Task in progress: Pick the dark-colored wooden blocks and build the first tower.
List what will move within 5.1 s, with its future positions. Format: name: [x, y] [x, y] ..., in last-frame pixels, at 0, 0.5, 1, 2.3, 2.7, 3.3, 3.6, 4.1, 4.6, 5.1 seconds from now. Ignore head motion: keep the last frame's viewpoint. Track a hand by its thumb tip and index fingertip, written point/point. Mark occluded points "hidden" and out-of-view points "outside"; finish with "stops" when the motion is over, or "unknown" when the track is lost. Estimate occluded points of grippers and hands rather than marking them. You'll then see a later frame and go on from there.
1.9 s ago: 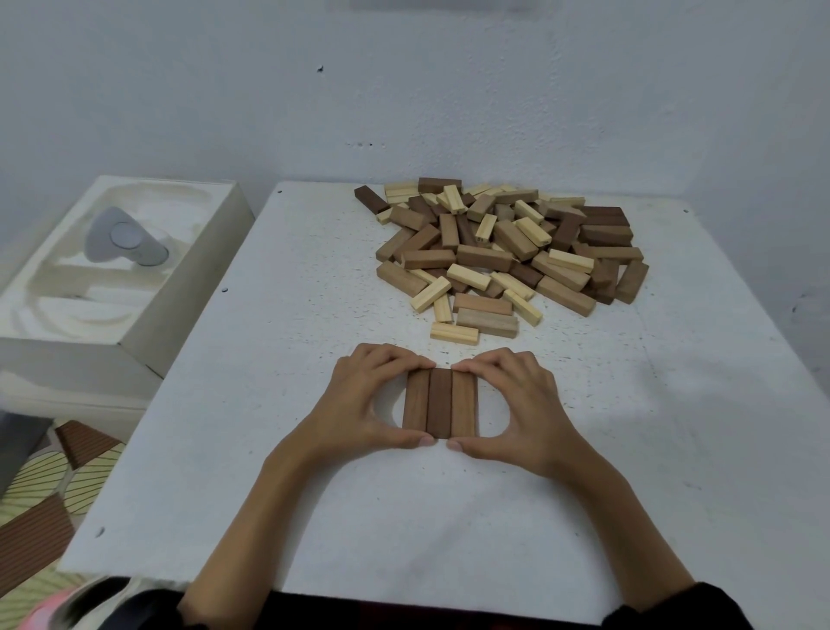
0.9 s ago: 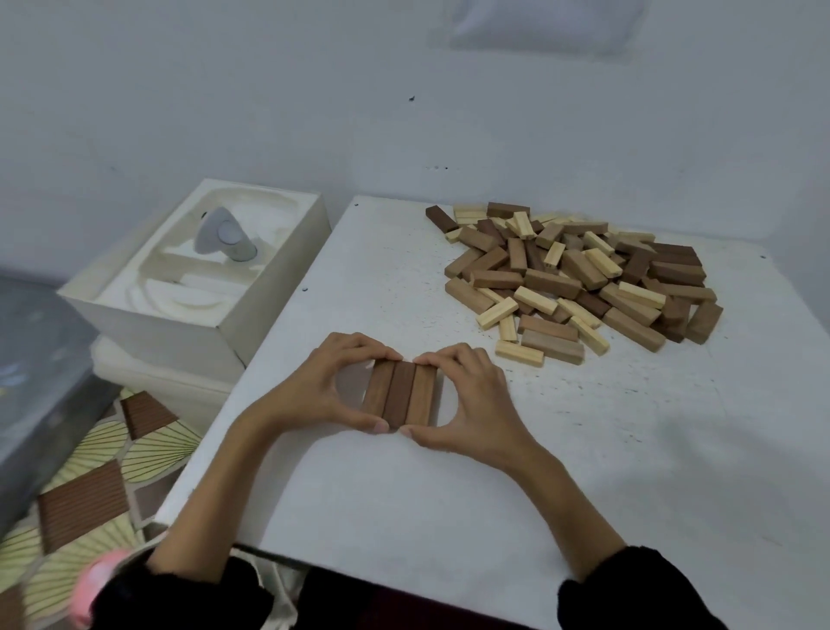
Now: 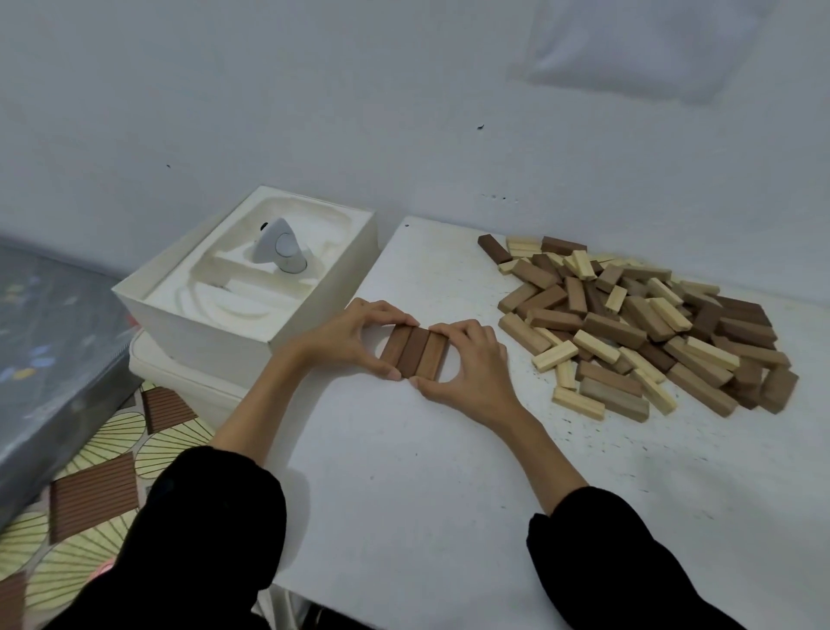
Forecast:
medium brown wooden block: [555, 318] [555, 318] [555, 318] [577, 323] [590, 484] [597, 514] [588, 513] [599, 514] stops
grey-tan wooden block: [613, 399] [613, 399] [613, 399] [616, 403] [631, 394] [618, 482] [611, 490] [619, 491] [605, 483] [604, 482]
orange-brown wooden block: [610, 378] [610, 378] hidden [622, 383] [640, 374] [617, 457] [610, 461] stops
left hand: [405, 375]/[421, 325] [405, 382]/[420, 314] [503, 361]/[513, 328] [562, 338]/[568, 315] [570, 489]/[593, 466] [578, 509]/[582, 430] [569, 532]/[589, 417] [583, 529]/[543, 413] [601, 542]/[569, 408] [592, 528]/[599, 434]
right hand: [412, 376]/[428, 326] [406, 380]/[435, 314] [540, 395]/[562, 340] [616, 418]/[643, 383] [630, 413]/[658, 374] [623, 501]/[630, 449] [636, 497]/[624, 433] [709, 590]/[652, 465] [649, 560]/[651, 447] [626, 545]/[626, 442]

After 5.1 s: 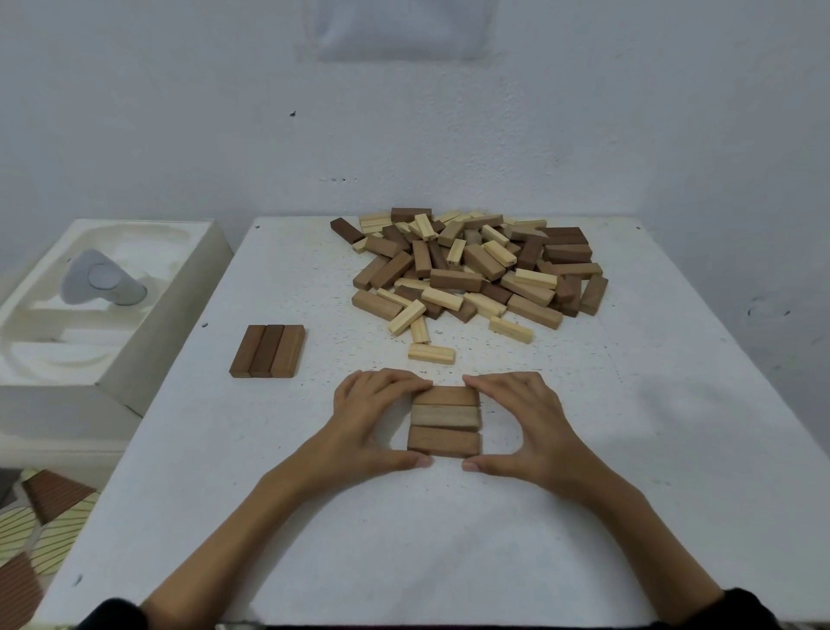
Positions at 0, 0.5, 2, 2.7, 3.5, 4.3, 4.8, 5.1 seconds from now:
medium brown wooden block: [444, 440] [443, 441] [442, 440] [434, 433] [330, 385] [249, 354] [253, 358] [254, 360]
grey-tan wooden block: [445, 416] [445, 417] [443, 416] [434, 410] [330, 363] [252, 335] stops
orange-brown wooden block: [446, 396] [445, 396] [443, 397] [434, 390] [330, 343] [254, 319] stops
left hand: [437, 459]/[437, 376] [409, 460]/[394, 364] [434, 456]/[404, 366] [429, 435]/[396, 385] [326, 385]/[300, 347] [245, 359]/[234, 305] [247, 362]/[241, 309] [247, 363]/[241, 310]
right hand: [462, 463]/[460, 375] [477, 466]/[492, 368] [449, 483]/[484, 383] [425, 482]/[471, 373] [308, 443]/[367, 322] [221, 395]/[296, 308] [228, 389]/[301, 310] [233, 390]/[302, 313]

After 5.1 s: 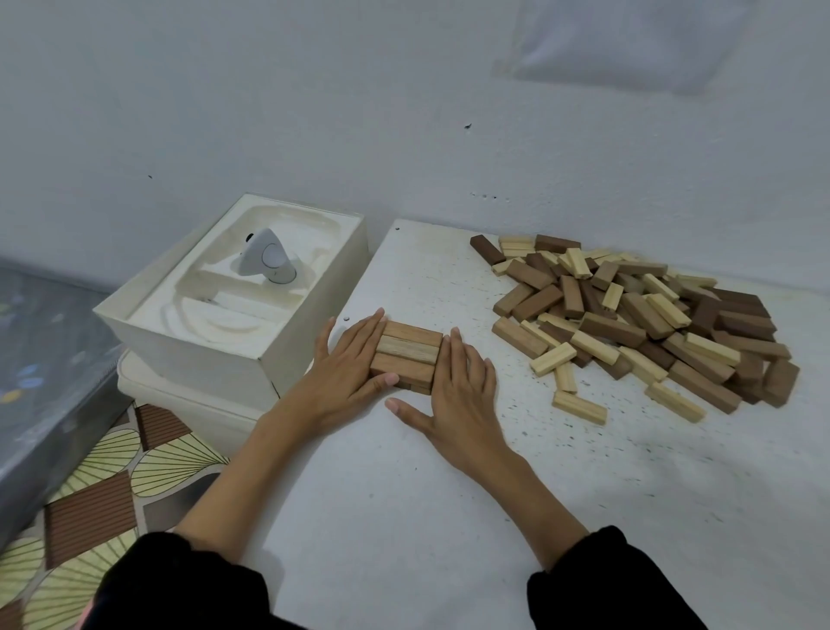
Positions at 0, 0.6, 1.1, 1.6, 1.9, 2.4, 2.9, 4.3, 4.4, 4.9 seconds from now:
very dark brown wooden block: [486, 249] [486, 249] [486, 249] [486, 249] [486, 249] [486, 249] [486, 249] [486, 249] [488, 249] [498, 227]
left hand: [397, 373]/[387, 314] [375, 346]/[372, 304] [390, 378]/[377, 327] [386, 363]/[378, 316] [388, 364]/[380, 318] [383, 363]/[382, 317] [384, 360]/[386, 321] [487, 241]/[503, 237] [480, 236]/[502, 224] [498, 230]/[495, 224]
right hand: [394, 403]/[445, 330] [403, 391]/[448, 323] [429, 373]/[452, 329] [420, 388]/[454, 327] [417, 380]/[447, 331] [409, 389]/[447, 335] [408, 392]/[446, 335] [612, 340]/[598, 322] [623, 340]/[607, 319] [622, 336]/[618, 315]

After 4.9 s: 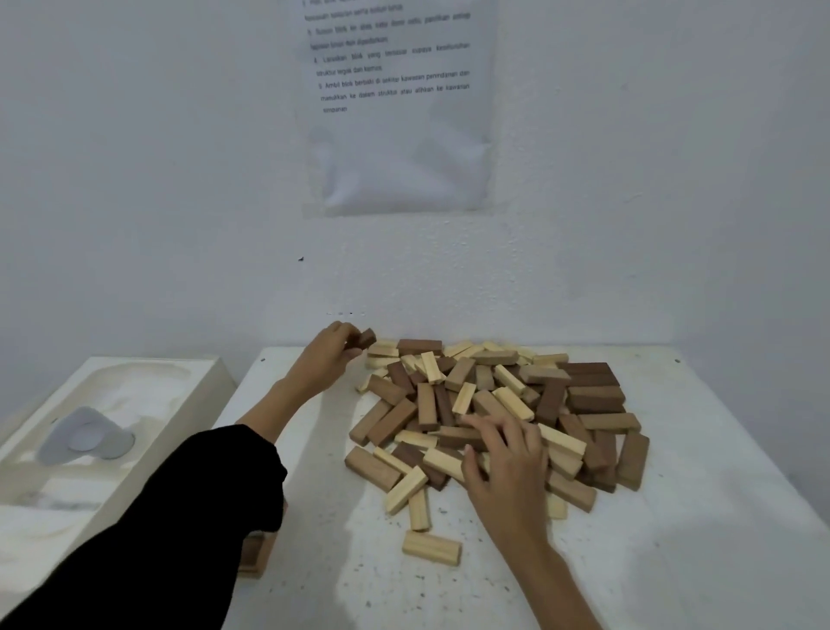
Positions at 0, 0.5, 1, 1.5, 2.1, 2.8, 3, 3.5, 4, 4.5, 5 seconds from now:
very dark brown wooden block: [362, 339] [410, 342] [403, 341] [405, 561] outside outside outside outside outside outside [341, 602]
dark brown wooden block: [420, 346] [427, 340] [420, 341] [436, 582] outside outside outside outside outside outside [368, 608]
tan-brown wooden block: [460, 436] [463, 437] [469, 432] [491, 511] outside outside outside outside outside outside [398, 607]
left hand: [356, 346]/[355, 338] [410, 351]/[409, 332] [391, 350]/[396, 334] [380, 572]/[412, 542] [386, 622]/[459, 607] outside/[443, 597] outside/[452, 586] outside/[450, 590] outside/[451, 602] outside/[445, 601] outside/[372, 546]
right hand: [472, 445]/[467, 421] [469, 445]/[465, 423] [480, 432]/[475, 415] [501, 514]/[503, 489] outside/[497, 620] outside/[463, 598] outside/[473, 603] outside/[464, 594] outside/[453, 597] outside/[452, 596] outside/[382, 537]

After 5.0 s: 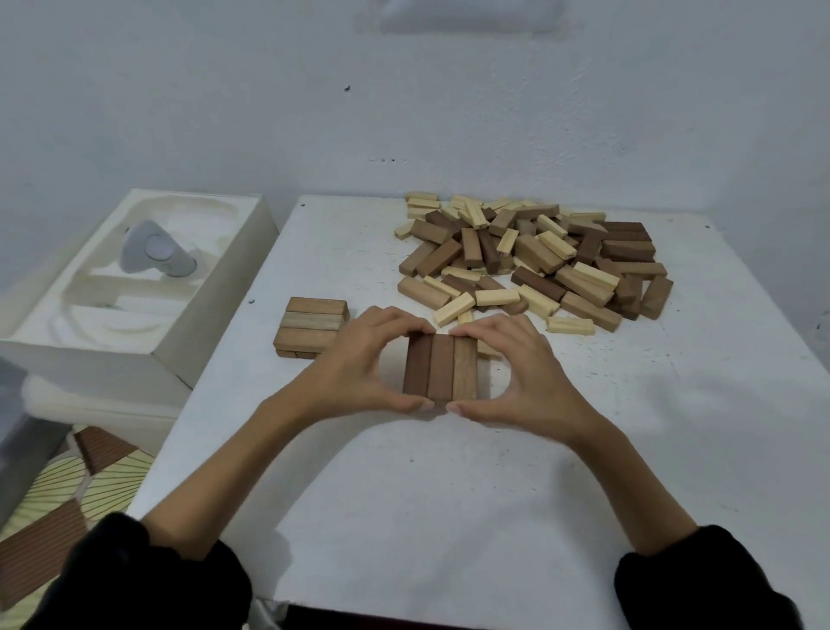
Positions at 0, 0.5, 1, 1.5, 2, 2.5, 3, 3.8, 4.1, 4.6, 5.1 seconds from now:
very dark brown wooden block: [418, 365] [307, 304] [285, 309] stops
dark brown wooden block: [441, 368] [330, 305] [306, 310] stops
tan-brown wooden block: [464, 369] [356, 306] [330, 312] stops
left hand: [435, 401]/[439, 333] [321, 336]/[334, 278] [295, 338]/[313, 288] [294, 338]/[314, 290] [284, 348]/[302, 268] [298, 347]/[313, 277] [303, 344]/[321, 277] [335, 279]/[347, 245] [436, 242]/[437, 222] [459, 265]/[452, 236] [449, 265]/[450, 238]
right hand: [446, 403]/[446, 328] [328, 337]/[340, 272] [307, 338]/[319, 281] [307, 339]/[320, 282] [316, 357]/[342, 271] [326, 344]/[343, 286] [326, 344]/[344, 285] [395, 323]/[405, 272] [506, 301]/[506, 282] [586, 289]/[609, 263] [568, 295]/[583, 270]

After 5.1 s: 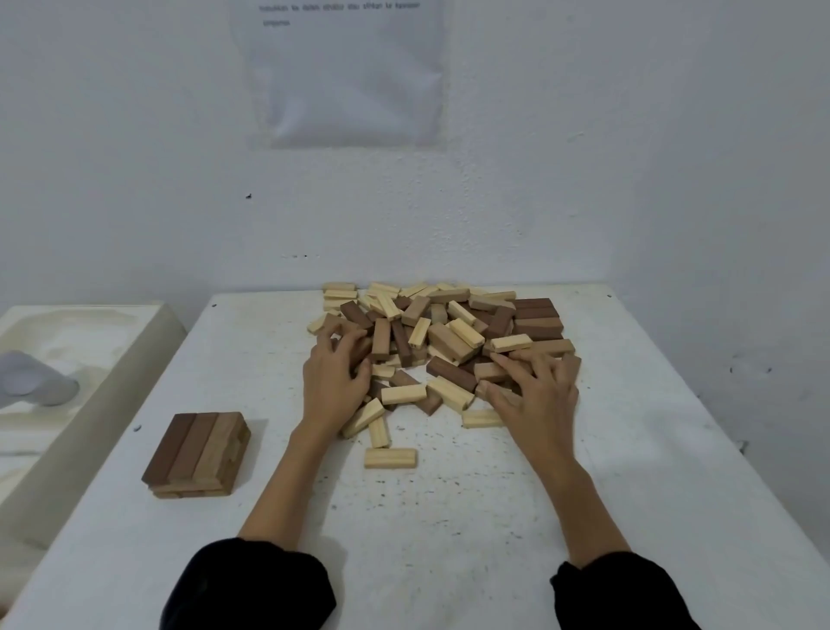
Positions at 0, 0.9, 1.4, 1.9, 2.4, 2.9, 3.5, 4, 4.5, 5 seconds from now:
brown wooden block: [494, 372] [445, 478] [448, 478] [452, 474] [457, 464] [464, 470] [465, 461] [462, 484] [452, 514] [423, 532]
brown wooden block: [361, 349] [346, 349] [351, 338] [333, 340] [370, 329] [404, 497] [389, 523] [396, 515] [409, 499] [411, 503]
reddish-brown wooden block: hidden hidden hidden [328, 334] [352, 327] [378, 491] [335, 513] [369, 517] [384, 488] [397, 484]
left hand: [364, 360]/[363, 331] [355, 356]/[350, 334] [350, 345]/[350, 332] [323, 340]/[328, 324] [357, 339]/[349, 333] [400, 518]/[380, 497] [337, 545]/[349, 472] [407, 555]/[387, 457] [389, 524]/[399, 446] [398, 554]/[405, 447]
right hand: [482, 383]/[493, 356] [444, 492]/[435, 463] [440, 493]/[436, 463] [439, 488]/[436, 457] [446, 478]/[443, 448] [485, 470]/[447, 454] [366, 563]/[384, 470] [481, 488]/[452, 459] [462, 516]/[460, 450] [434, 537]/[439, 446]

